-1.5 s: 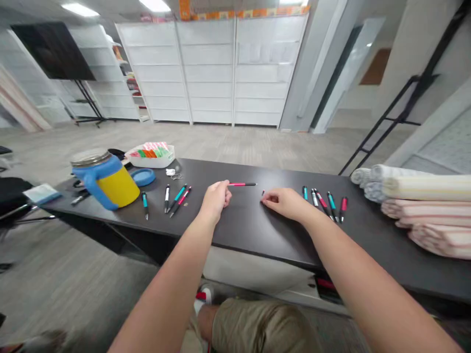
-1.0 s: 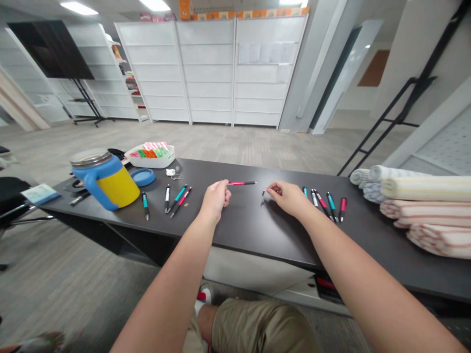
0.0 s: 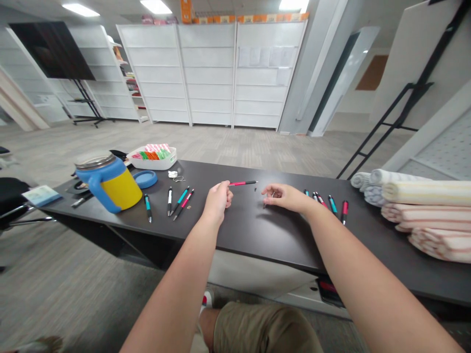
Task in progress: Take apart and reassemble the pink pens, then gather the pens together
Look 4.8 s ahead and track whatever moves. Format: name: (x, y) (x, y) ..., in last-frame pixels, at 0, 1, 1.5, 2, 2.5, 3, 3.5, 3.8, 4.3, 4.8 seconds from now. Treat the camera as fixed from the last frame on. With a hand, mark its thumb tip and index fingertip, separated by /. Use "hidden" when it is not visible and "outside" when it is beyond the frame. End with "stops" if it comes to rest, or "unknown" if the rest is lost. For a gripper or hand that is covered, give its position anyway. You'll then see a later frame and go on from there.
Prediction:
small dark pen end cap: (264, 205) (269, 189) (267, 188) (269, 188) (267, 192) (268, 188) (266, 188) (267, 188) (266, 189) (264, 191)
right hand: (262, 201)/(262, 195) (259, 187)/(258, 184) (257, 190)/(256, 189) (257, 192)/(257, 192) (268, 194)/(268, 191) (258, 188)/(261, 186) (257, 188)/(258, 188) (259, 190)/(258, 189) (259, 191)/(257, 189) (272, 179)/(263, 176)

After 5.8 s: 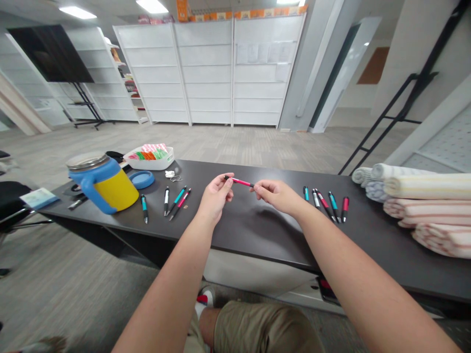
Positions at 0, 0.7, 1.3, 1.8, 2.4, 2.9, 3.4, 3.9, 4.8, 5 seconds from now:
pink pen barrel: (238, 181) (238, 183) (238, 184) (237, 184) (237, 185) (220, 182) (220, 183) (212, 178) (235, 196) (228, 194)
black pen grip section: (252, 185) (254, 187) (253, 189) (251, 189) (253, 190) (259, 192) (260, 191) (268, 185) (260, 191) (258, 193)
left hand: (235, 180)/(233, 176) (233, 178)/(229, 182) (235, 178)/(231, 182) (234, 178)/(230, 183) (234, 179)/(230, 183) (215, 174)/(213, 180) (217, 174)/(214, 182) (204, 174)/(204, 179) (237, 183)/(237, 183) (224, 176)/(226, 181)
right hand: (254, 187)/(251, 194) (249, 191)/(248, 192) (249, 191)/(249, 195) (250, 188)/(248, 192) (248, 195)/(245, 192) (251, 194)/(250, 197) (251, 194)/(253, 195) (257, 187)/(258, 191) (248, 193)/(249, 196) (247, 196)/(249, 198)

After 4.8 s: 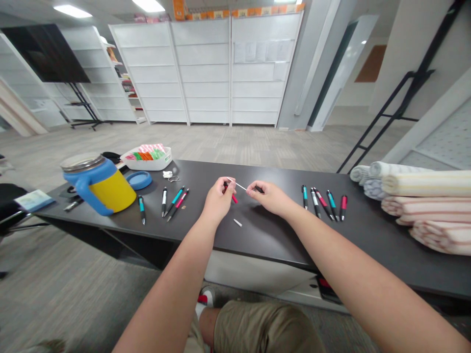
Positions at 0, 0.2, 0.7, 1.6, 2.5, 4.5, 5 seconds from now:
pink pen barrel: (233, 196) (226, 193) (216, 193) (218, 194) (219, 195) hidden hidden
black pen grip section: (258, 190) (257, 192) (252, 199) (262, 201) (267, 195) hidden hidden
white ink refill: (240, 186) (231, 184) (220, 181) (222, 183) (223, 183) hidden (231, 204)
short white plastic pen insert: (238, 223) (238, 223) (238, 223) (250, 206) (255, 200) (250, 200) (250, 200)
left hand: (235, 183)/(235, 183) (222, 176)/(224, 181) (208, 173)/(211, 183) (210, 174)/(213, 184) (212, 174)/(214, 184) unknown
right hand: (246, 192)/(248, 195) (245, 196)/(247, 198) (241, 204)/(244, 204) (253, 207)/(256, 208) (261, 201)/(261, 201) (267, 181)/(265, 183) (271, 196)/(271, 196)

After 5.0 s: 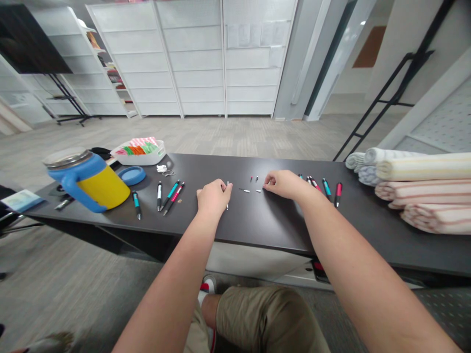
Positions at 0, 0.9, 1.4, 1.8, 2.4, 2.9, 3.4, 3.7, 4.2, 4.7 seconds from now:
left hand: (231, 184)/(225, 193) (204, 175)/(203, 172) (202, 177)/(201, 172) (203, 177)/(203, 173) stops
right hand: (267, 187)/(267, 187) (258, 185)/(258, 186) (253, 192)/(253, 188) (258, 191)/(258, 189) (258, 182)/(256, 183) (253, 190)/(253, 190) (247, 192)/(248, 191) (247, 195)/(248, 195) (247, 194)/(246, 193) (256, 181)/(255, 181)

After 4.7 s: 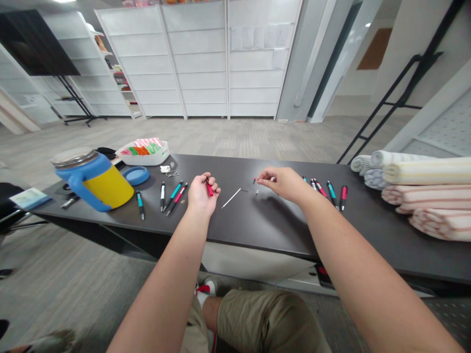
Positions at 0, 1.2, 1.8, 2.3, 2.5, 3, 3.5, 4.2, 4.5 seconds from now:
pink pen barrel: (210, 188) (209, 189) (209, 189) (210, 188) (213, 183) (232, 180) (240, 182) (216, 167) (211, 168)
white ink refill: (231, 198) (231, 198) (231, 198) (231, 198) (231, 198) (231, 198) (231, 198) (231, 198) (226, 209)
short white plastic pen insert: (257, 192) (257, 192) (257, 192) (255, 192) (253, 194) (246, 188) hidden hidden hidden
left hand: (208, 177)/(208, 175) (208, 177)/(208, 175) (208, 177)/(208, 175) (207, 177)/(209, 174) (210, 174)/(210, 170) (228, 171)/(222, 172) (238, 176)/(236, 177) (223, 169)/(225, 173) (218, 170)/(221, 173)
right hand: (259, 183)/(258, 183) (258, 188)/(256, 189) (258, 187)/(256, 188) (258, 192)/(256, 191) (255, 192)/(253, 193) (247, 192)/(245, 192) (247, 187)/(247, 183) (236, 197)/(233, 196) (230, 203)/(231, 204)

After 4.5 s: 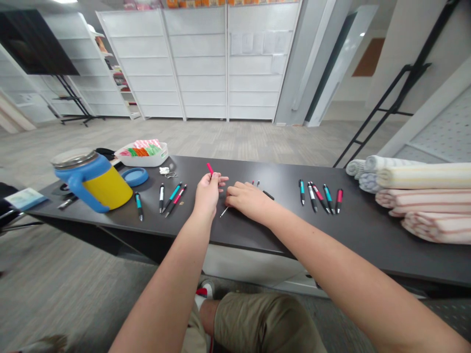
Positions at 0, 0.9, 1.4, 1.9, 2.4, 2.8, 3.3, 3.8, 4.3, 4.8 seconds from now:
pink pen barrel: (210, 171) (237, 183) (237, 184) (237, 183) (239, 183) (239, 182) (240, 181) (240, 182) stops
white ink refill: (224, 211) (255, 168) (252, 173) (252, 174) (253, 174) (253, 174) (256, 174) (254, 177) stops
left hand: (217, 172)/(220, 175) (241, 188)/(243, 184) (240, 188)/(243, 185) (239, 188)/(241, 185) (241, 188)/(244, 185) (240, 187)/(243, 181) (237, 184)/(243, 183) (238, 186)/(244, 185) (241, 190)/(242, 187) (241, 190)/(240, 187)
right hand: (229, 205)/(229, 206) (255, 168)/(256, 167) (248, 175)/(248, 175) (248, 176)/(247, 178) stops

